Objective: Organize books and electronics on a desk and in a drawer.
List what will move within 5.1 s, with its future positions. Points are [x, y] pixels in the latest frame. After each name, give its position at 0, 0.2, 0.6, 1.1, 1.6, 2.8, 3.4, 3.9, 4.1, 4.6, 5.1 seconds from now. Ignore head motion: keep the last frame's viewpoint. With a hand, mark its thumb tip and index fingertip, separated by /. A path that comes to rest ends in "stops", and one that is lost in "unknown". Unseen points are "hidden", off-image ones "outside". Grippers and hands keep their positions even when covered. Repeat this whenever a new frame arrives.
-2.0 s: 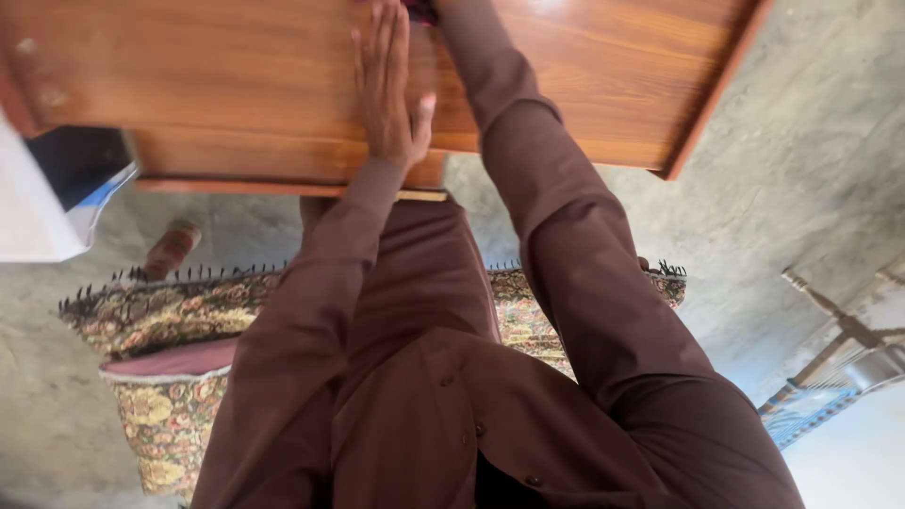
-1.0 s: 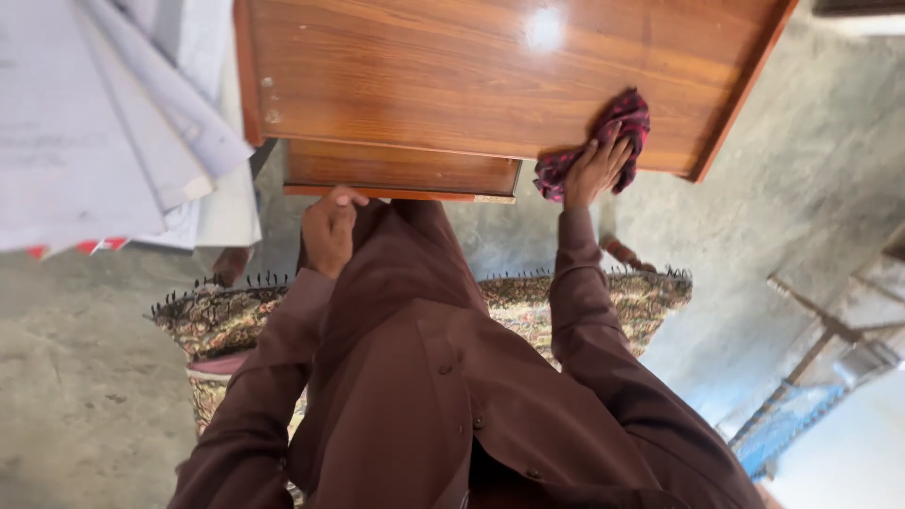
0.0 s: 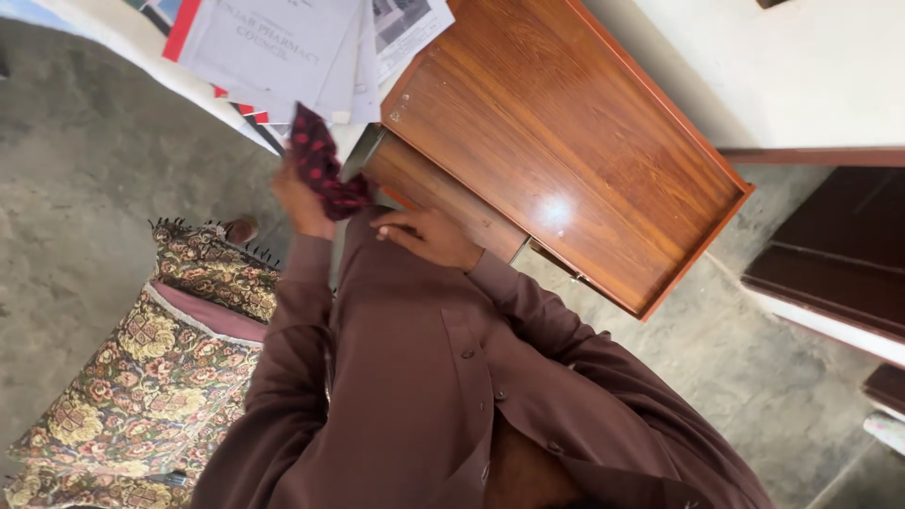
maroon polka-dot cloth: [322, 163] [255, 147] [219, 96] [204, 43] [209, 28] [347, 198] [328, 185] [265, 176] [259, 167] [254, 153] [251, 149]
wooden sliding drawer: [445, 195] [445, 195] [445, 195] [449, 169] [434, 170] [456, 180] stops
white textbook with red spine: [266, 40] [266, 40] [266, 40] outside outside [423, 156] [416, 146] [414, 137] [409, 137] [389, 126] [389, 126]
white textbook with red spine: [342, 78] [342, 78] [342, 78] [342, 78] [342, 78] [342, 78] [342, 78] [342, 78] [342, 78] [342, 78] outside
left hand: [286, 147]/[309, 137] [174, 128]/[243, 115] [189, 62]/[203, 74] [196, 9]/outside outside [359, 181]/[355, 185] [331, 167]/[327, 163] [266, 153]/[266, 150] [259, 147]/[263, 144] [258, 121]/[248, 129] [246, 115]/[242, 129]
right hand: [386, 228]/[373, 213] [382, 188]/[376, 187] [353, 129]/[362, 129] [405, 176]/[425, 156] [375, 185]/[396, 178] [434, 196]/[437, 191] [433, 181]/[438, 179] [402, 188]/[416, 160] [387, 194]/[401, 162] [379, 107]/[386, 118] [342, 33]/[355, 50]

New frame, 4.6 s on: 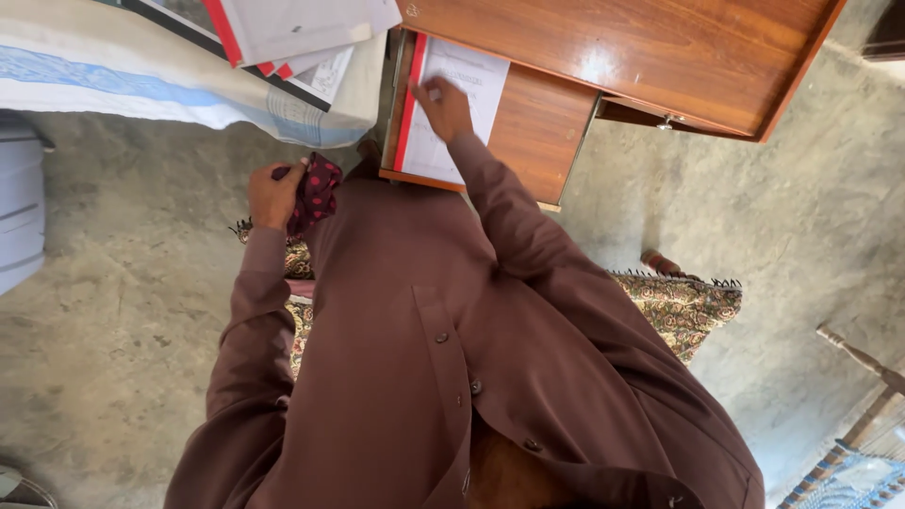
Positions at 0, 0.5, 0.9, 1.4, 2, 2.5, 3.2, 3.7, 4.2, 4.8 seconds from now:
maroon polka-dot cloth: [314, 194] [309, 191] [322, 192] [356, 198] [356, 193] [347, 196] [334, 191] [317, 186] [319, 180] [364, 211]
white textbook with red spine: [297, 20] outside [355, 33] [484, 146] [522, 128] [520, 128] [532, 126] [545, 134] stops
white textbook with red spine: [280, 64] [280, 64] [280, 64] [280, 64] [280, 64] [280, 64] [280, 64] [298, 15] [315, 14] [413, 97]
left hand: [304, 161]/[297, 171] [291, 160]/[292, 173] [309, 160]/[308, 170] [355, 167]/[348, 172] [354, 163]/[346, 172] [344, 166]/[336, 176] [321, 166]/[317, 170] [300, 165]/[304, 162] [303, 160]/[307, 159] [368, 184]/[369, 185]
right hand: [413, 87]/[423, 94] [345, 19]/[364, 31] [437, 104]/[441, 81] [503, 210]/[510, 192] [531, 180]/[542, 166] [535, 182]/[546, 164] [493, 184]/[495, 160] [375, 15]/outside [381, 3]/[399, 8] [466, 167]/[472, 150]

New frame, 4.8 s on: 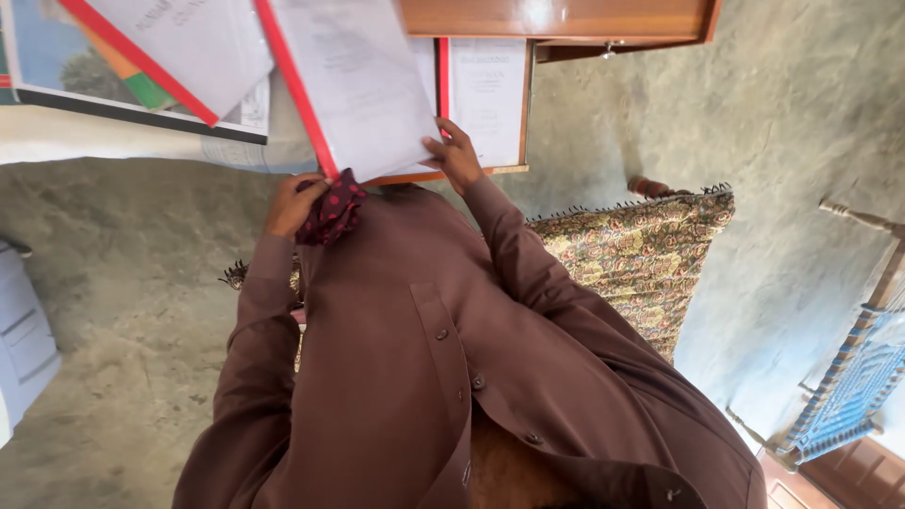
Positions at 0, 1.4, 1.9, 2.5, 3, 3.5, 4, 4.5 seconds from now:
maroon polka-dot cloth: [332, 211] [371, 197] [379, 202] [372, 208] [343, 211] [327, 198] [330, 189] [350, 191]
white textbook with red spine: [349, 78] [405, 107] [406, 103] [400, 100] [398, 94] [379, 99] stops
white textbook with red spine: [177, 40] [177, 40] [177, 40] [177, 40] [177, 40] outside outside [406, 79]
left hand: [328, 181]/[330, 183] [368, 180]/[357, 159] [379, 182]/[367, 160] [369, 187]/[349, 169] [332, 192]/[325, 183] [310, 173]/[310, 174] [318, 168]/[315, 168] [344, 167]/[341, 165]
right hand: [424, 137]/[426, 119] [453, 163]/[444, 141] [448, 175]/[443, 150] [435, 173]/[431, 140] [413, 172]/[411, 139] outside [336, 32]/[340, 14] [459, 136]/[461, 122]

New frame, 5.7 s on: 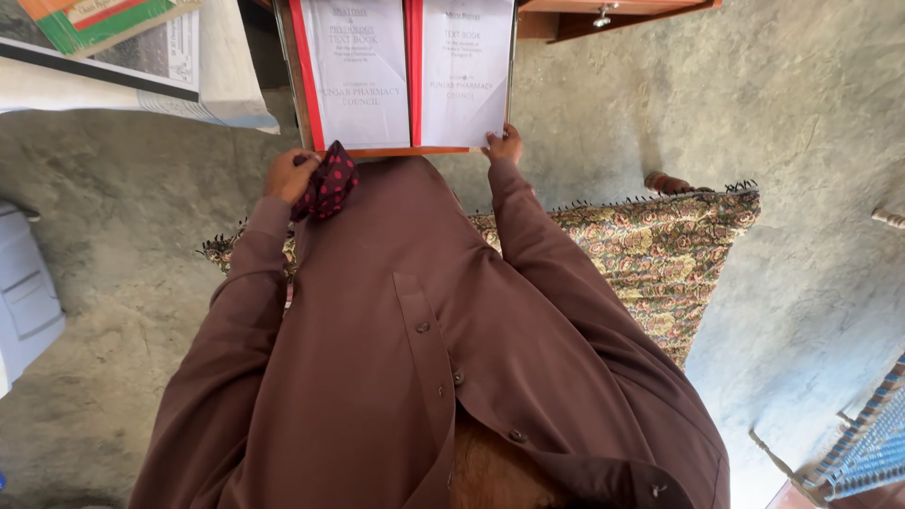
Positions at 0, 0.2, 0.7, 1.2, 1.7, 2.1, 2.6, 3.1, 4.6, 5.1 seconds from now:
maroon polka-dot cloth: [327, 182] [323, 183] [310, 194] [307, 198] [303, 186] [289, 178] [268, 174] [272, 176] [337, 207] [339, 201]
white textbook with red spine: [461, 71] [459, 76] [462, 74] [461, 79] [463, 67] [440, 78] stops
orange Ghazi register notebook: [99, 14] [99, 14] [99, 14] [99, 14] [99, 14] [99, 14] [99, 14] [98, 1] [350, 88] [350, 92]
left hand: [317, 158]/[316, 158] [313, 159]/[309, 158] [299, 171]/[298, 169] [294, 174]/[291, 171] [290, 162]/[288, 160] [264, 148]/[267, 161] [234, 149]/[247, 157] [251, 150]/[255, 149] [332, 170]/[339, 156] [335, 165]/[336, 154]
right hand: [489, 131]/[498, 121] [496, 139]/[504, 117] [497, 140]/[504, 115] [497, 136]/[506, 110] [478, 127]/[486, 105] [366, 94]/[367, 79] [231, 7]/outside [213, 8]/[250, 9] [410, 156]/[414, 135] [401, 147]/[403, 132]

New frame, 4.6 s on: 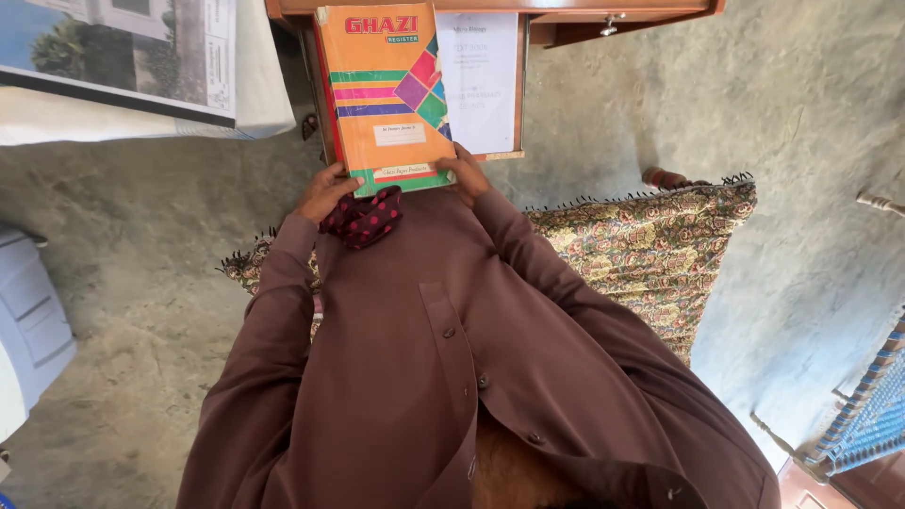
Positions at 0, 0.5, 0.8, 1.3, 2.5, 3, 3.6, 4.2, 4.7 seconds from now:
maroon polka-dot cloth: [365, 216] [364, 211] [361, 204] [351, 189] [336, 188] [275, 183] [308, 222] [339, 201] [345, 186]
bound booklet with house picture: [113, 45] [113, 45] [113, 45] [113, 45] [113, 45] [121, 87] [273, 86] [405, 103] [416, 91]
left hand: [361, 180]/[365, 166] [360, 174]/[359, 164] [357, 168]/[357, 161] [352, 166]/[336, 152] [320, 162]/[319, 163] [237, 163]/[246, 157] [295, 193]/[295, 186] [334, 170]/[325, 166] [338, 154]/[329, 146]
right hand: [436, 163]/[437, 143] [424, 155]/[424, 140] [423, 151]/[424, 137] [427, 152]/[437, 131] [306, 82]/[312, 76] [251, 74]/[259, 77] [397, 84]/[392, 76] [479, 143]/[482, 145] [488, 150]/[489, 151]

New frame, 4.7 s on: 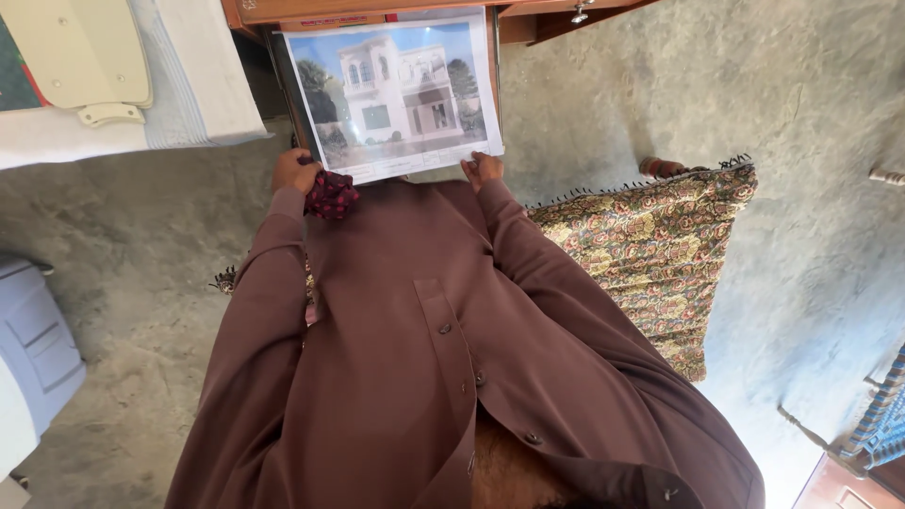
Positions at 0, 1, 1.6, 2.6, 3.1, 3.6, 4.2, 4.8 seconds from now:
maroon polka-dot cloth: [331, 195] [323, 194] [317, 189] [290, 172] [280, 144] [272, 147] [274, 151] [263, 137]
wooden sliding drawer: [492, 92] [405, 112] [408, 102] [349, 46] [349, 46] hidden hidden hidden
bound booklet with house picture: [390, 96] [410, 97] [359, 34] [359, 34] [359, 34] hidden hidden hidden
brass padlock: hidden hidden hidden hidden [118, 0] [118, 0] [134, 50] outside
left hand: [321, 163]/[312, 157] [301, 175]/[298, 172] [288, 162]/[293, 169] [249, 161]/[261, 160] [240, 125]/[254, 126] [233, 130]/[246, 128] [232, 135]/[241, 131] [224, 118]/[238, 116]
right hand: [474, 150]/[476, 151] [457, 170]/[458, 159] [444, 154]/[443, 152] [366, 94]/[363, 85] [345, 132]/[343, 130] [286, 75]/[271, 52] [232, 72]/[200, 63] outside

